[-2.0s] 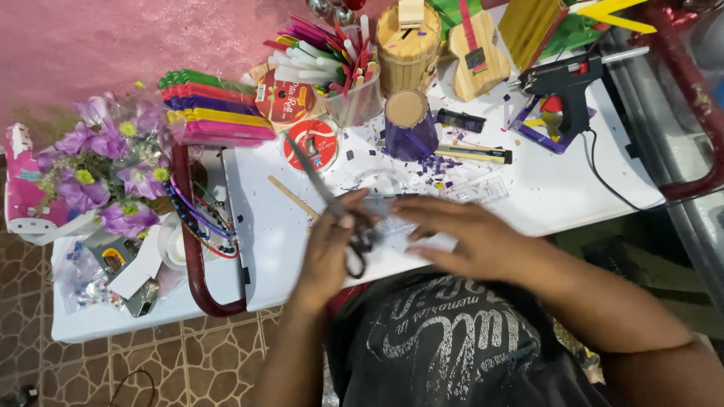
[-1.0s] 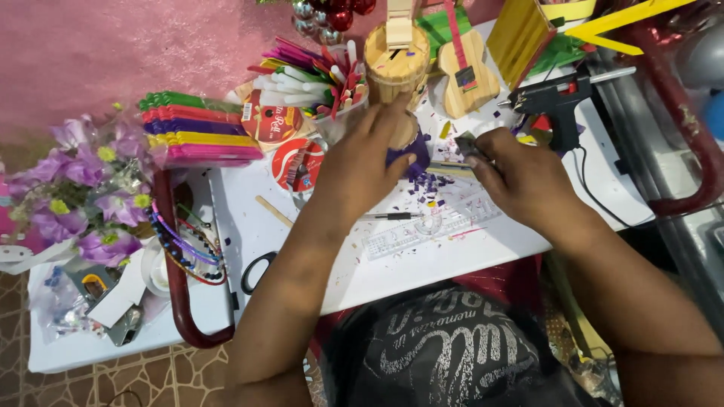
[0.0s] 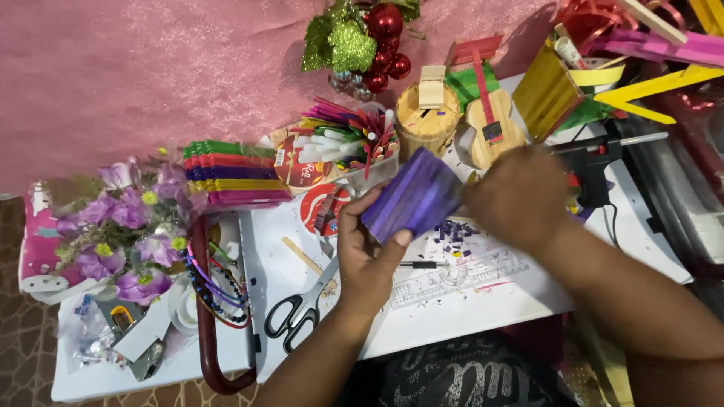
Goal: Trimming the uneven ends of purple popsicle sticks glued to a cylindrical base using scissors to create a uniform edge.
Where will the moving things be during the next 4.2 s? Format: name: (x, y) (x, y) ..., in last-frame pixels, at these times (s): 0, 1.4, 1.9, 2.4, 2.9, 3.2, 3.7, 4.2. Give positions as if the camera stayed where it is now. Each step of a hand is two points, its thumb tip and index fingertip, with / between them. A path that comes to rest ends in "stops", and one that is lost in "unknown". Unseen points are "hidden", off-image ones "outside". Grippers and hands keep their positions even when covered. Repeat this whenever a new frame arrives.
purple popsicle-stick cup: (412, 199) (426, 197) (421, 210) (419, 217) (414, 220) (414, 217) (423, 223) (427, 214)
small black sanding tool: (466, 194) (436, 187) (423, 207) (418, 212) (429, 202) (445, 164) (446, 162) (431, 201)
left hand: (406, 236)/(377, 196) (407, 230)/(386, 173) (400, 213)/(413, 173) (390, 210)/(419, 188) (380, 214)/(434, 199) (389, 211)/(423, 189) (414, 225)/(424, 180) (426, 224)/(422, 173)
right hand: (471, 170)/(497, 210) (450, 221)/(444, 195) (442, 221)/(432, 219) (436, 227)/(432, 229) (444, 214)/(447, 227) (453, 179)/(463, 170) (458, 179)/(463, 177) (447, 224)/(453, 219)

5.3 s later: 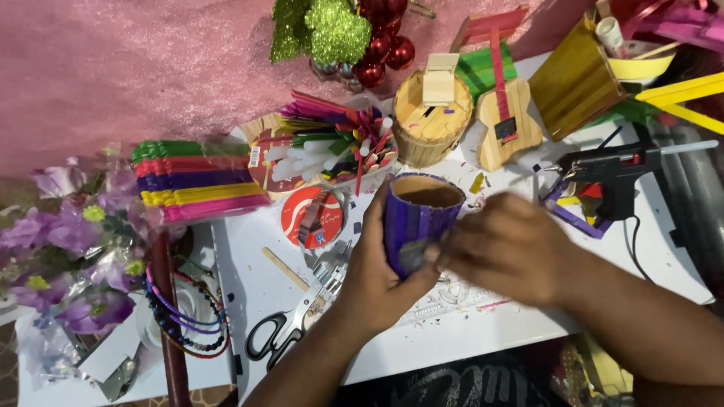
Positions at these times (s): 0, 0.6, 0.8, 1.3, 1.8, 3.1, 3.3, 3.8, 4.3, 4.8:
purple popsicle-stick cup: (421, 223) (424, 213) (430, 207) (436, 206) (434, 204) (454, 214) (456, 215) (458, 213) (444, 210) (448, 228)
small black sanding tool: (421, 253) (455, 212) (417, 261) (410, 268) (415, 260) (479, 183) (483, 170) (486, 162) (486, 179) (510, 213)
left hand: (435, 268)/(387, 183) (437, 262)/(384, 189) (430, 254)/(392, 194) (430, 256)/(398, 197) (423, 251)/(401, 208) (463, 260)/(466, 276) (469, 264)/(472, 276) (467, 265)/(471, 277) (448, 262)/(442, 274) (424, 269)/(383, 232)
right hand: (449, 262)/(440, 258) (461, 218)/(476, 215) (433, 265)/(431, 266) (432, 281)/(426, 266) (434, 270)/(432, 262) (484, 200)/(495, 187) (506, 182)/(503, 180) (499, 179)/(499, 179) (509, 199)/(523, 179) (521, 231)/(520, 207)

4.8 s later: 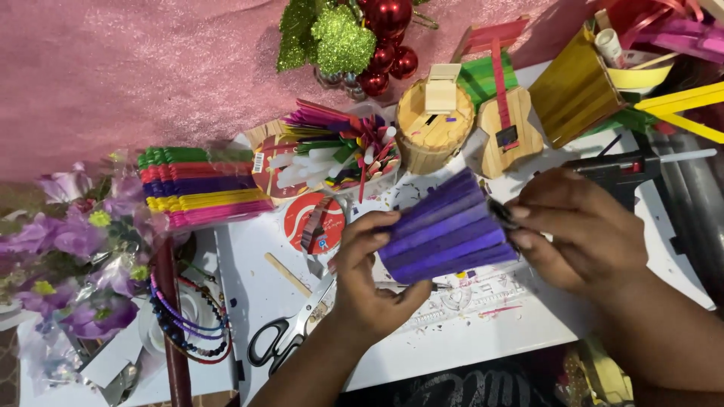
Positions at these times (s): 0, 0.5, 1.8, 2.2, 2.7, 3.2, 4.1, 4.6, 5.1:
purple popsicle-stick cup: (447, 232) (435, 262) (438, 266) (445, 263) (434, 261) (415, 240) (420, 258) (422, 271) (422, 257)
small black sanding tool: (507, 217) (447, 293) (443, 277) (472, 209) (465, 222) (455, 243) (448, 235) (465, 232) (463, 253)
left hand: (424, 272)/(383, 236) (460, 292)/(431, 227) (454, 282)/(435, 224) (446, 292)/(423, 219) (448, 304)/(411, 217) (442, 278)/(416, 206) (442, 293)/(442, 231) (431, 312)/(450, 256) (443, 299)/(408, 207)
right hand: (518, 235)/(517, 211) (448, 301)/(459, 294) (449, 287)/(460, 270) (487, 238)/(494, 226) (480, 235)/(472, 221) (469, 263)/(475, 255) (465, 241)/(460, 241) (468, 241)/(476, 241) (478, 269)/(478, 261)

